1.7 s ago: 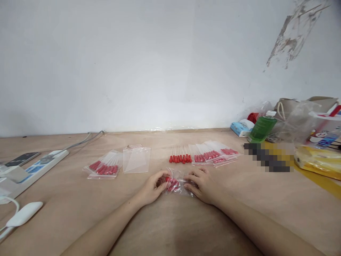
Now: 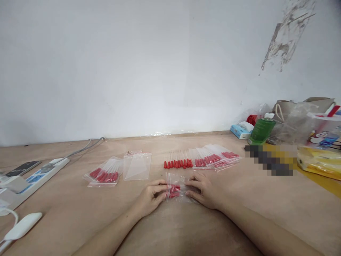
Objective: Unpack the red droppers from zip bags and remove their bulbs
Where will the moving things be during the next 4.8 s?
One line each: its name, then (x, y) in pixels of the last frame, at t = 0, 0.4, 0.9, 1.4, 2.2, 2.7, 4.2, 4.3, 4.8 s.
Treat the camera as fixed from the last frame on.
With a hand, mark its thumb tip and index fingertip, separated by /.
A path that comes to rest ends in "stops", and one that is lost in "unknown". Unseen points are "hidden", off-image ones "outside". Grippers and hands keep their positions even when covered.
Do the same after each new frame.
clear zip bag: (182, 188) (182, 188) (180, 188) (159, 177) (175, 186) (176, 186) (167, 197) (155, 183) (133, 164)
bunch of droppers with red bulbs: (179, 191) (178, 191) (176, 190) (150, 175) (126, 162) (161, 162) stops
left hand: (168, 193)/(174, 187) (174, 198)/(181, 185) (171, 194)/(177, 188) (140, 173)/(144, 170) (123, 163)/(125, 160) (163, 168)/(162, 161) (160, 200)/(162, 191) (149, 187)/(151, 177) (118, 166)/(110, 165)

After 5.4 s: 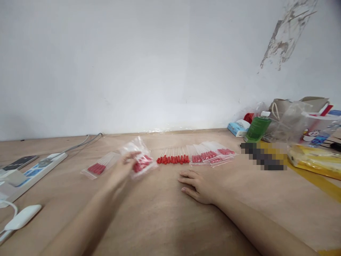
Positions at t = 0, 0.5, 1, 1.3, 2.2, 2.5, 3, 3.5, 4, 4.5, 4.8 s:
clear zip bag: (139, 158) (172, 189) (170, 196) (168, 197) (165, 197) (166, 199) (168, 189) (169, 188) (169, 189) (169, 188) (167, 186)
droppers with red bulbs: hidden hidden hidden hidden hidden hidden hidden hidden (178, 181) (180, 178) (198, 149)
left hand: (138, 159)/(138, 154) (180, 208)/(178, 192) (177, 195)/(180, 177) (176, 183)/(185, 179) (167, 177)/(174, 178) (172, 180)/(177, 178) (169, 200)/(172, 177) (169, 198)/(172, 178) (168, 197)/(170, 178) (169, 197)/(171, 178) (167, 195)/(169, 178)
right hand: (184, 190)/(178, 180) (184, 180)/(184, 185) (182, 185)/(182, 188) (178, 185)/(183, 189) (183, 183)/(185, 187) (180, 186)/(178, 186) (176, 192)/(178, 188) (178, 184)/(178, 183) (181, 182)/(179, 181) (186, 173)/(184, 171) (202, 148)/(201, 144)

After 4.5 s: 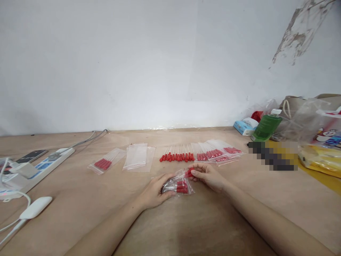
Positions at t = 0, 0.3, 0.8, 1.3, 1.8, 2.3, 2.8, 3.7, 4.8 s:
droppers with red bulbs: (185, 175) (204, 147) (179, 154) (181, 152) (181, 152) (181, 152) (181, 152) hidden hidden
droppers with red bulbs: hidden hidden hidden hidden (178, 189) (182, 182) (188, 175) (176, 153) hidden
right hand: (192, 171)/(190, 169) (209, 145)/(207, 142) (183, 156)/(177, 153) (191, 180)/(189, 180) (184, 198)/(183, 189) (186, 187)/(181, 183) (193, 170)/(194, 166) (175, 150)/(170, 150) (183, 181)/(185, 182)

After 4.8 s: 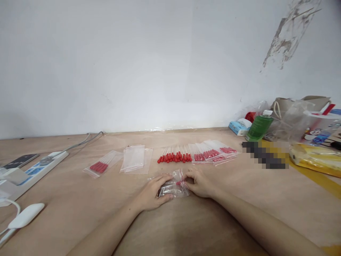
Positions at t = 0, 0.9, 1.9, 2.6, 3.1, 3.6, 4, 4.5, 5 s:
clear zip bag: (172, 186) (171, 187) (139, 156) (132, 160) stops
clear zip bag: (103, 164) (103, 164) (103, 164) (139, 172) (171, 179) (182, 187) (182, 187) (187, 194) (183, 193)
dropper with red bulb: (177, 184) (183, 155) hidden hidden hidden hidden hidden hidden hidden
left hand: (172, 197)/(174, 177) (175, 204)/(181, 186) (132, 159)/(130, 160) unknown
right hand: (181, 182)/(183, 183) (181, 155)/(184, 155) (186, 189)/(180, 177) (186, 189)/(180, 176) (188, 188)/(185, 168) (185, 196)/(179, 173) (185, 195)/(180, 174) (171, 183)/(163, 186) (172, 183)/(168, 188)

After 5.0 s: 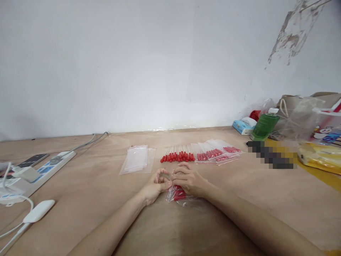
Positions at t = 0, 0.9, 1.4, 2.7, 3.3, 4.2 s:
clear zip bag: (185, 192) (182, 182) (183, 182) (182, 182) stops
bunch of droppers with red bulbs: hidden (179, 188) (179, 186) (150, 154) (160, 157) (160, 156)
left hand: (174, 183)/(168, 174) (170, 181)/(171, 178) (177, 192)/(180, 181) (153, 154)/(152, 152) (163, 162)/(160, 155) (173, 183)/(174, 181)
right hand: (175, 182)/(171, 187) (190, 191)/(187, 180) (191, 185)/(189, 181) (192, 186)/(189, 180) (193, 185)/(189, 179) (191, 187)/(184, 176)

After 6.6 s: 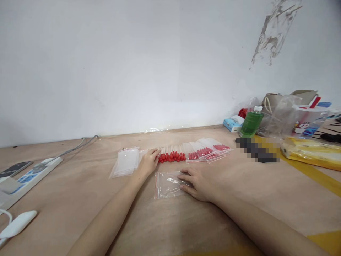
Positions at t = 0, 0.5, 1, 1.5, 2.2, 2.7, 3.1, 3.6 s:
clear zip bag: (171, 185) (171, 186) (172, 188) (127, 162) stops
clear zip bag: (202, 149) (202, 149) (202, 149) (203, 149) (173, 183) (167, 188) (167, 192) (166, 196)
left hand: (157, 156)/(162, 152) (161, 183)/(167, 173) (161, 194)/(161, 175) (123, 167)/(116, 164) (160, 187)/(163, 181) (171, 198)/(176, 179) (169, 183)/(177, 180) (175, 188)/(178, 186)
right hand: (182, 187)/(177, 178) (182, 187)/(177, 178) (188, 178)/(185, 170) (210, 154)/(206, 153) (185, 171)/(187, 178) (179, 185)/(178, 177) (174, 189)/(178, 175) (173, 192)/(174, 178)

